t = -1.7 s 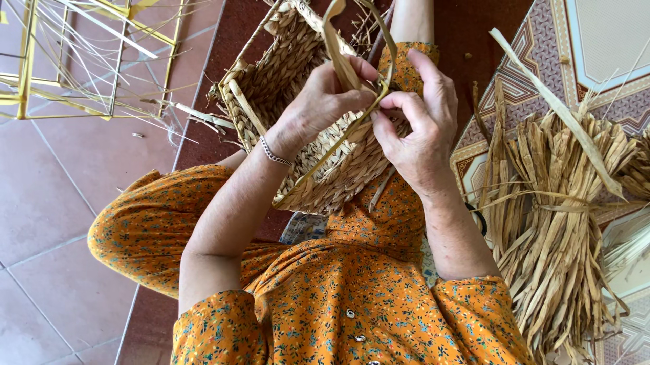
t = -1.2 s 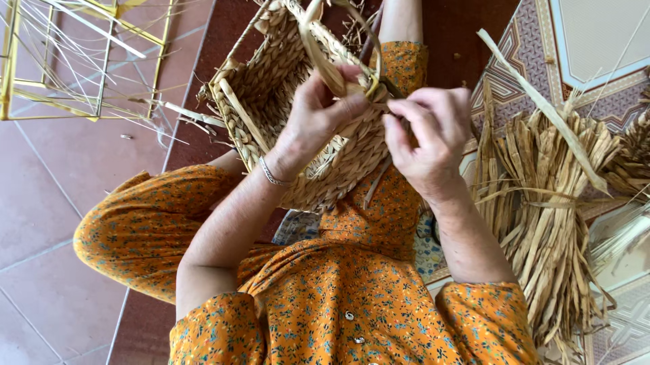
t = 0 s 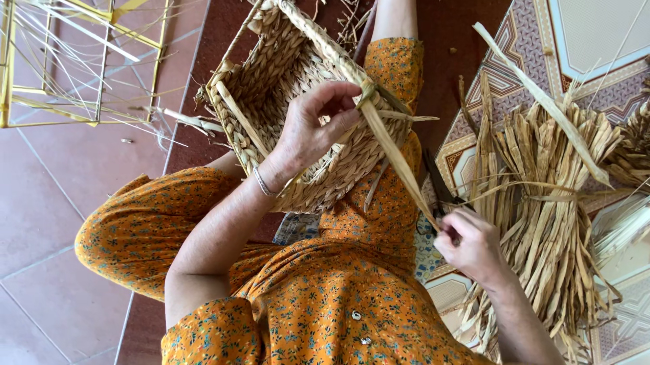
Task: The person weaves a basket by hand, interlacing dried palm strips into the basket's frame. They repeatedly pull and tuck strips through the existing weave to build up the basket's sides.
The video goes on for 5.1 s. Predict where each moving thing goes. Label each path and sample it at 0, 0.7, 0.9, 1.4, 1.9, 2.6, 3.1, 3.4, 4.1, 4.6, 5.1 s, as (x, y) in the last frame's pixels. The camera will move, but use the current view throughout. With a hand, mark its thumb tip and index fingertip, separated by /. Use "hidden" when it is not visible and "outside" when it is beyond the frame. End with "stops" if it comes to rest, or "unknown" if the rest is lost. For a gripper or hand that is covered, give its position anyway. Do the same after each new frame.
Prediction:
woven rectangular basket: (305, 109) (305, 109) (302, 106) (305, 108) (311, 111) (302, 112) (301, 112) (300, 112) (305, 108) (310, 100) (316, 93)
dried palm weaving strip: (394, 157) (380, 142) (395, 150) (304, 42) (303, 57) (328, 80) (333, 76) (334, 85) (374, 166) (372, 142) (378, 110)
left hand: (355, 115)/(359, 93) (360, 107)/(348, 111) (366, 111)/(356, 85) (284, 24)/(288, 26) (242, 38)/(247, 14) (347, 103)/(349, 85) (352, 105)/(356, 79) (352, 107)/(355, 86) (355, 119)/(347, 80) (353, 105)/(347, 100) (363, 64)/(356, 60)
right hand: (443, 230)/(444, 231) (383, 163)/(385, 176) (409, 166)/(401, 177) (368, 115)/(389, 96) (371, 111)/(386, 105) (369, 113)/(390, 108) (366, 113)/(375, 102) (356, 119)/(372, 113) (397, 221)/(402, 226) (371, 152)/(373, 157) (374, 124)/(382, 144)

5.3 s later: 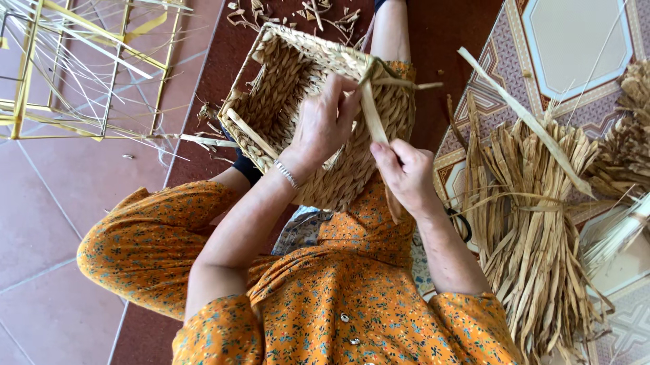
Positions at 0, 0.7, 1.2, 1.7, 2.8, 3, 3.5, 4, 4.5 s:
dried palm weaving strip: (378, 132) (305, 77) (312, 85) (327, 84) (340, 85) (371, 135) (368, 142) (359, 143) (308, 122)
left hand: (356, 96)/(350, 89) (290, 64)/(278, 50) (281, 81)/(266, 71) (340, 100)/(342, 98) (345, 93)/(351, 87) (347, 100)/(353, 95) (348, 118)/(348, 92) (348, 118)/(348, 100) (314, 123)/(319, 113)
right hand: (375, 145)/(380, 162) (363, 108)/(384, 65) (371, 112)/(390, 69) (365, 110)/(392, 65) (370, 112)/(376, 122) (403, 161)/(410, 168) (396, 176)/(393, 154) (357, 169)/(367, 183) (332, 179)/(330, 178)

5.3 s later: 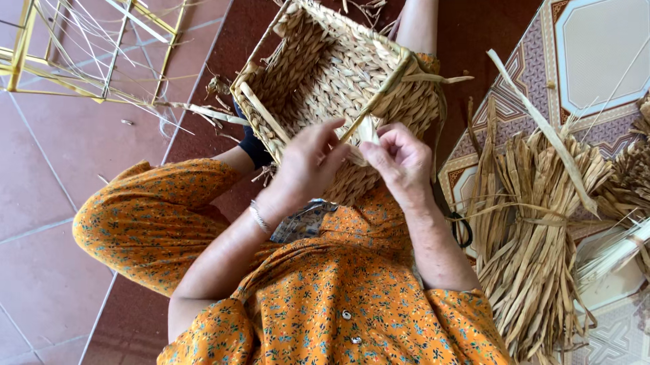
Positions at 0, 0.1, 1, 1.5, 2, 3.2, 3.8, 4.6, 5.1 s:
dried palm weaving strip: (366, 137) (367, 139) (333, 130) (345, 139) (346, 142) (317, 125) (342, 146) (342, 158) (322, 143)
left hand: (343, 145)/(339, 116) (348, 144)/(349, 115) (327, 127)/(321, 110) (327, 137)/(295, 86) (330, 162)/(329, 132) (333, 131)/(312, 107) (340, 149)/(338, 102) (354, 122)/(356, 126) (324, 148)/(325, 129)
right hand: (369, 145)/(375, 151) (372, 150)/(371, 152) (334, 170)/(339, 179) (344, 148)/(343, 143) (348, 155)/(357, 150) (354, 147)/(356, 129) (344, 159)/(345, 133) (343, 178)/(355, 177) (323, 183)/(336, 183)

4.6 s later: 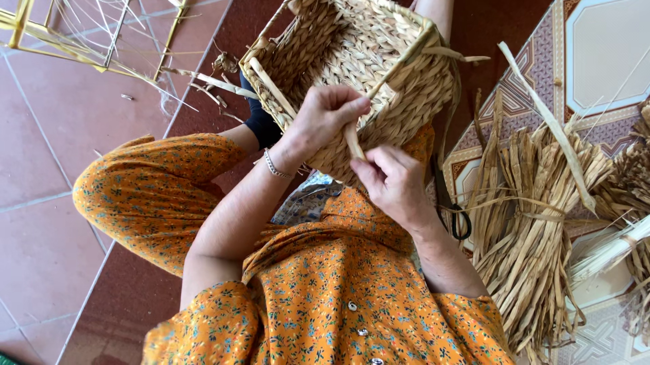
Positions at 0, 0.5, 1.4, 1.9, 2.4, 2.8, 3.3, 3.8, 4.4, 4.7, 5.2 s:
woven rectangular basket: (348, 76) (348, 75) (343, 81) (345, 80) (346, 82) (347, 78) (357, 69) (379, 70) (381, 79) (383, 86) (383, 106)
dried palm weaving strip: (353, 142) (338, 125) (343, 126) (349, 125) (348, 128) (348, 139) (346, 136) (329, 144) (329, 142) (326, 137) (313, 139)
short palm strip end: hidden hidden hidden hidden hidden hidden hidden hidden hidden (473, 48) (470, 63)
left hand: (369, 105)/(370, 110) (337, 130)/(340, 109) (328, 127)/(327, 119) (333, 139)/(343, 124) (332, 139)/(341, 117) (332, 153)/(331, 118) (333, 135)/(336, 121) (342, 131)/(338, 131) (345, 129)/(341, 134) (346, 121)/(345, 128) (446, 60)/(434, 42)
right hand: (355, 162)/(367, 163) (335, 166)/(348, 166) (340, 144)/(350, 132) (343, 143)/(354, 130) (328, 155)/(346, 149) (353, 151)/(359, 153) (348, 150)/(350, 160) (339, 156)/(347, 163) (343, 161)/(351, 167) (401, 172)/(399, 172) (456, 213)/(461, 204)

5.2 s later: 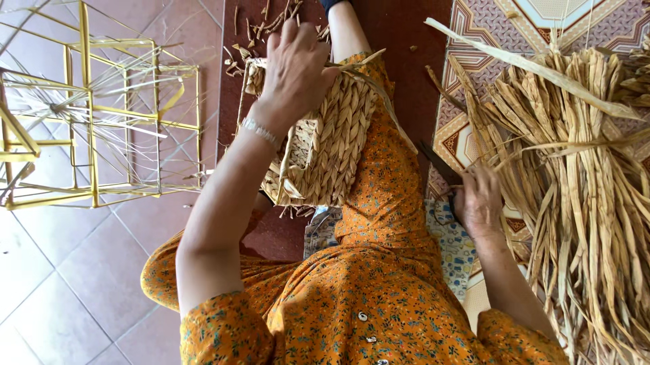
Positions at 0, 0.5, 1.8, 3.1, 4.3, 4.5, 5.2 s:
woven rectangular basket: (310, 130) (304, 116) (285, 124) (265, 125) (262, 124) (262, 122) (263, 118)
black scissors: (449, 174) (457, 170) (417, 165) (450, 187) hidden hidden (429, 185)
short palm strip end: (361, 61) hidden (352, 31) (416, 107) stops
left hand: (339, 69)/(321, 62) (300, 43)/(305, 42) (331, 42)/(321, 46) (329, 102)/(331, 74) (301, 143)/(304, 132) (303, 144)/(305, 131) (280, 156)/(288, 146)
right hand: (463, 184)/(462, 174) (469, 189)/(476, 189) (407, 177)/(429, 148) (449, 196)/(462, 178) (304, 133)/(314, 72) (302, 129)/(317, 73) (295, 157)/(301, 127)

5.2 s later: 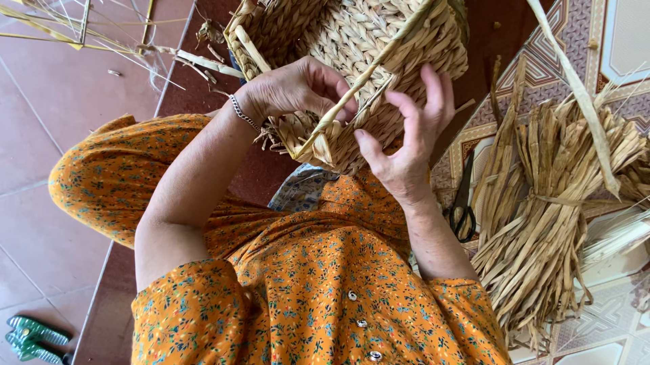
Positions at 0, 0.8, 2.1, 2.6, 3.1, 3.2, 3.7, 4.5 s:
woven rectangular basket: (345, 61) (348, 68) (342, 66) (331, 61) (332, 63) (330, 62) (335, 61) (362, 43)
dried palm weaving strip: (322, 147) (322, 147) (322, 147) (313, 133) (315, 124) (317, 122) (320, 123) (338, 111)
left hand: (342, 116)/(355, 108) (364, 120)/(363, 115) (332, 98)/(333, 99) (316, 148)/(312, 118) (310, 117)/(312, 107) (312, 115)/(314, 106) (311, 130)/(314, 122) (326, 132)/(323, 115)
right hand: (361, 125)/(391, 97) (369, 122)/(389, 103) (366, 129)/(383, 118) (314, 141)/(323, 147) (327, 129)/(342, 114) (324, 135)/(342, 115) (324, 131)/(344, 119) (332, 115)/(351, 112)

